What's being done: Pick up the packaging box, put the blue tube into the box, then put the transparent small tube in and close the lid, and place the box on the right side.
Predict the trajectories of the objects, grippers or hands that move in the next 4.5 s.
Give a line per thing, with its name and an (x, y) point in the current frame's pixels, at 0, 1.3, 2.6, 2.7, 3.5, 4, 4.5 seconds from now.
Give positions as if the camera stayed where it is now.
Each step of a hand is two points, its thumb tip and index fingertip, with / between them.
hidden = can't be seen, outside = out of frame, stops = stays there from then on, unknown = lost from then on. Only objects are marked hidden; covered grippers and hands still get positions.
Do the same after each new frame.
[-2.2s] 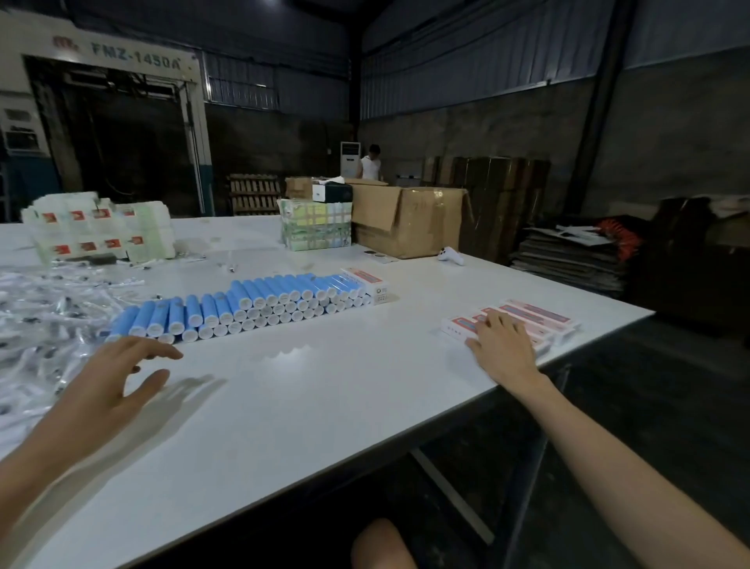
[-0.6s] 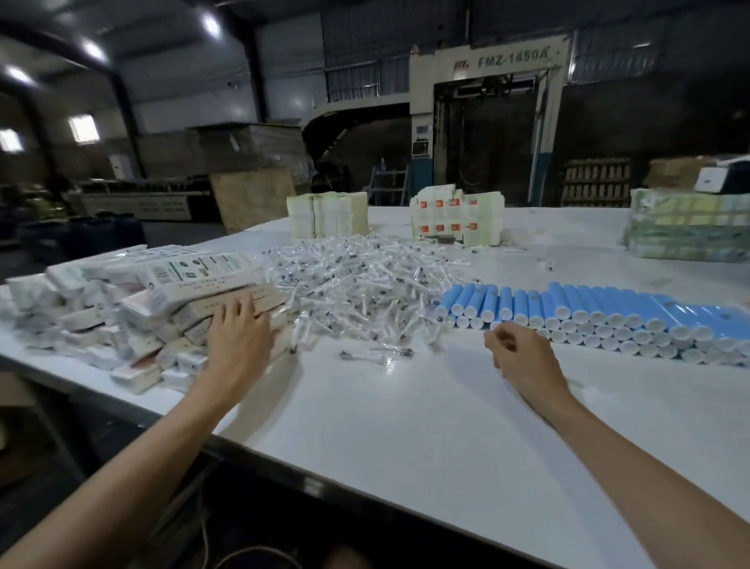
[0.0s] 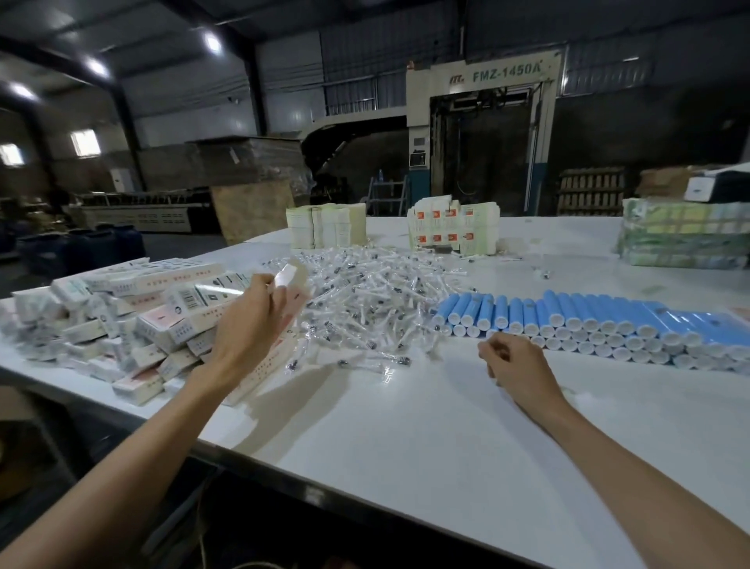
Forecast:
white and pink packaging box: (267, 334) (430, 335) (440, 345) (439, 346) (439, 349) stops
blue tube: hidden (550, 304) (486, 250) (485, 255) hidden hidden hidden
small transparent tube: (363, 366) (363, 366) (363, 366) (363, 366) (363, 366) (388, 313) (417, 250)
left hand: (282, 286)/(278, 289) (437, 312)/(426, 304) (462, 317)/(444, 293) (463, 316)/(445, 290) (453, 316)/(446, 304) unknown
right hand: (483, 345)/(486, 362) (547, 307)/(555, 295) (483, 244)/(507, 217) (484, 248)/(501, 224) (439, 274)/(437, 256) unknown

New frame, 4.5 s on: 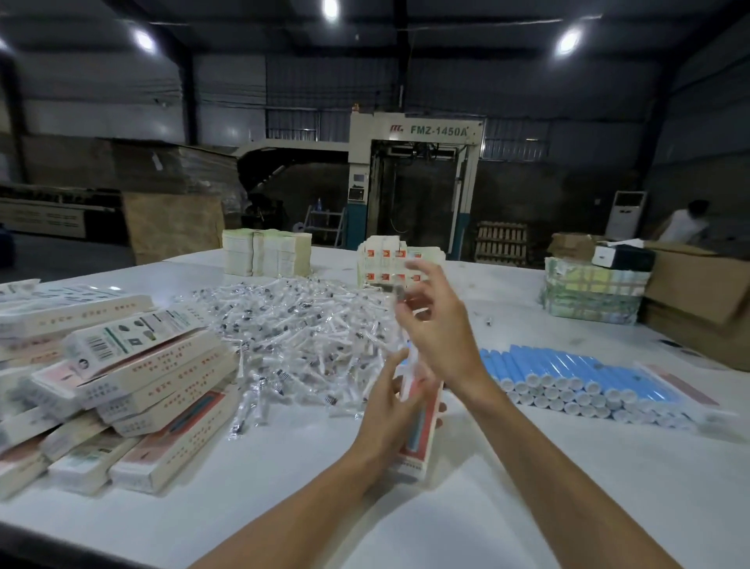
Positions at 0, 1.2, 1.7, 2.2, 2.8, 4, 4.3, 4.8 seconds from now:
white and pink packaging box: (422, 417) (441, 397) (471, 411) (474, 425) (475, 442) (469, 442) stops
left hand: (436, 371)/(419, 347) (457, 363)/(429, 341) (472, 382)/(455, 362) (464, 382)/(459, 350) (476, 395)/(480, 372) (477, 393)/(462, 356) (472, 390)/(469, 353) (471, 396)/(473, 364)
right hand: (393, 301)/(400, 271) (447, 340)/(441, 335) (476, 367)/(480, 340) (476, 373)/(474, 354) (489, 370)/(485, 364) (487, 373)/(478, 371) (490, 377)/(480, 375) (484, 372)/(476, 371)

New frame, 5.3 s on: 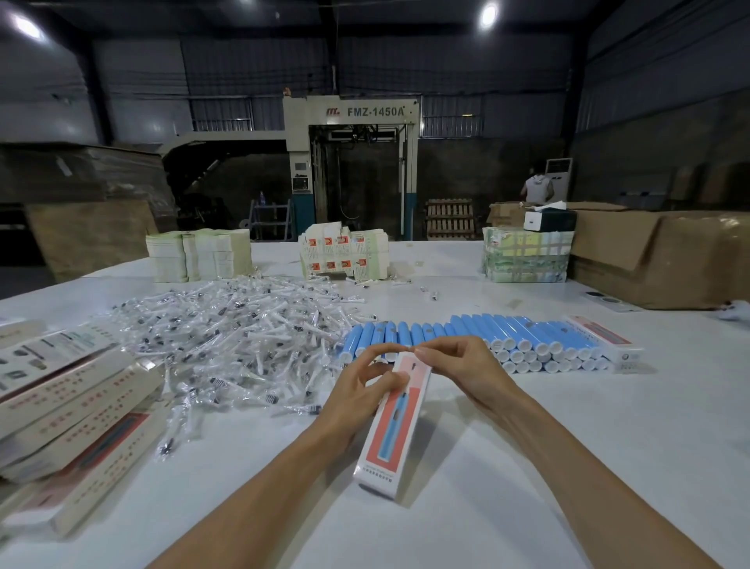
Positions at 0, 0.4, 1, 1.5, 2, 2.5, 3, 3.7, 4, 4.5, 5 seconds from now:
white and pink packaging box: (394, 425) (405, 416) (454, 376) outside outside hidden hidden hidden hidden hidden hidden
white and pink packaging box: (49, 357) (49, 357) (49, 357) (49, 357) (49, 357) (49, 357) (49, 357) (85, 343) (195, 313) (361, 356) (370, 377)
left hand: (403, 371)/(401, 347) (396, 367)/(385, 347) (402, 373)/(394, 357) (409, 391)/(416, 370) (404, 397)/(420, 387) (381, 396)/(392, 394) (169, 358)/(157, 336) (113, 357)/(70, 343) (202, 280)/(221, 297) (385, 343)/(376, 345) (388, 359)/(381, 359)
right hand: (417, 349)/(411, 352) (407, 354)/(403, 342) (455, 391)/(457, 351) (722, 464)/(721, 429) (674, 425)/(676, 407) (393, 377)/(392, 394) (393, 376)/(387, 392) (391, 381)/(387, 399) (390, 381)/(386, 399) (399, 378)/(392, 394) (460, 327)/(461, 324)

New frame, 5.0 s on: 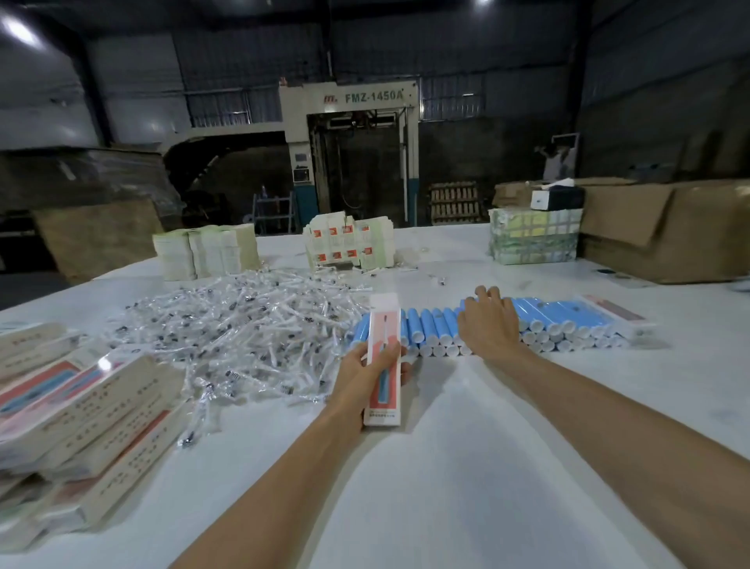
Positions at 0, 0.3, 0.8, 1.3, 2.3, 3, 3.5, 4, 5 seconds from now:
white and pink packaging box: (383, 364) (385, 362) (381, 358) (399, 362) (405, 375) (409, 372) (411, 370) (415, 367) (418, 370)
blue tube: (489, 314) (481, 309) (484, 310) (449, 240) hidden hidden hidden hidden hidden
small transparent tube: hidden hidden hidden (306, 399) (306, 399) (380, 320) (433, 263) (420, 283) hidden
left hand: (399, 345)/(392, 346) (402, 342)/(392, 339) (395, 342)/(369, 323) (410, 353)/(392, 332) (421, 359)/(410, 352) unknown
right hand: (470, 311)/(470, 307) (481, 335)/(472, 320) (473, 334)/(487, 301) (438, 240)/(460, 218) (394, 292)/(397, 291) (302, 366)/(302, 373) (436, 262)/(437, 234) (415, 275)/(420, 264) (419, 328)/(422, 300)

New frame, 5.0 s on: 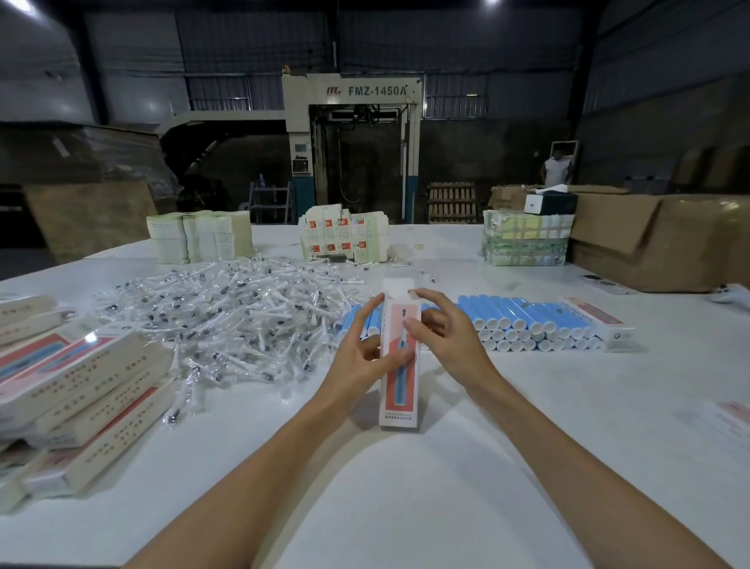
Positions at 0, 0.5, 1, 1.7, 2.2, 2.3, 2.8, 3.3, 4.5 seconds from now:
white and pink packaging box: (401, 358) (403, 371) (410, 383) stops
left hand: (413, 343)/(382, 292) (411, 342)/(392, 305) (417, 353)/(402, 316) (422, 360)/(409, 323) (423, 357)/(404, 314) stops
right hand: (405, 319)/(409, 292) (408, 325)/(403, 309) (437, 300)/(435, 298) (431, 316)/(428, 316) (430, 300)/(416, 311) (427, 304)/(419, 310) (427, 323)/(422, 320) (421, 317)/(413, 322) (417, 324)/(417, 323)

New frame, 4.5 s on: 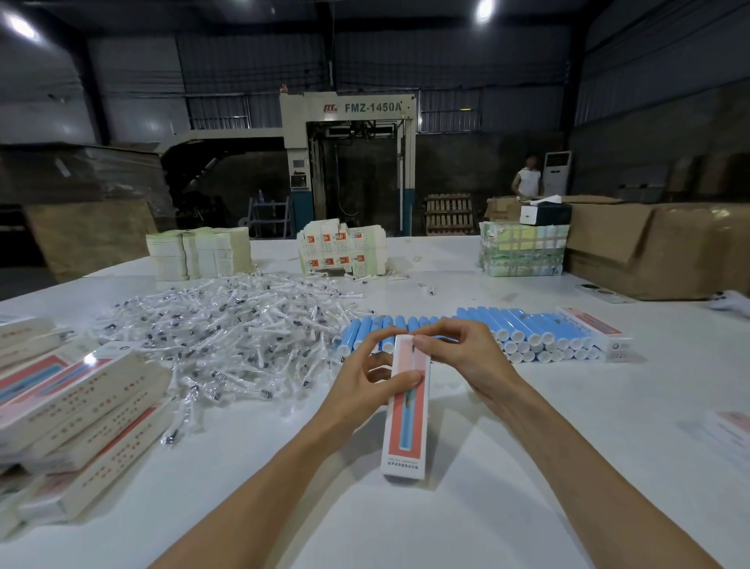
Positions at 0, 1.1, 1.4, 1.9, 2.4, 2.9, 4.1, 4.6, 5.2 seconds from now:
white and pink packaging box: (408, 406) (414, 377) (594, 345) outside outside outside hidden hidden hidden
white and pink packaging box: (70, 393) hidden hidden hidden hidden hidden (55, 402) (286, 370) (296, 376)
left hand: (420, 369)/(400, 326) (399, 359)/(379, 350) (423, 394)/(426, 369) (411, 398)/(422, 371) (413, 400)/(420, 379) (404, 393)/(420, 390) (134, 374)/(84, 362) (284, 314)/(298, 336) (288, 341)/(326, 348)
right hand: (414, 339)/(414, 337) (416, 385)/(418, 355) (579, 350)/(578, 329) outside outside (521, 331)/(524, 344) (392, 364)/(390, 382) (393, 365)/(392, 385) (373, 338)/(370, 321)

